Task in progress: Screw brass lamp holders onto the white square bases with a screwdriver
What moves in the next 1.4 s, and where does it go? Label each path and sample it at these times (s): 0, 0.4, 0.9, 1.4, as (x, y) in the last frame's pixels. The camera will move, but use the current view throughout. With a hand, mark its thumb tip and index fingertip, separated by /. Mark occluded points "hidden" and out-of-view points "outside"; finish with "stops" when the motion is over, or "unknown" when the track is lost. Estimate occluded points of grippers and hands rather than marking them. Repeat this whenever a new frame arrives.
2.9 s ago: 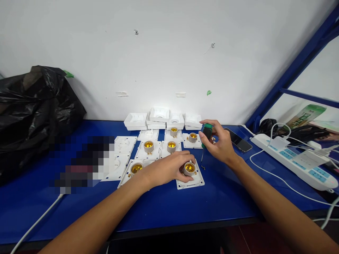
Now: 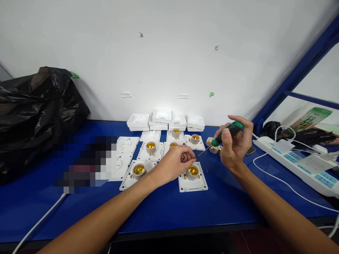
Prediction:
right hand: (223, 130)/(227, 118) (223, 131)/(228, 119) (223, 132)/(229, 119) (220, 130)/(230, 112)

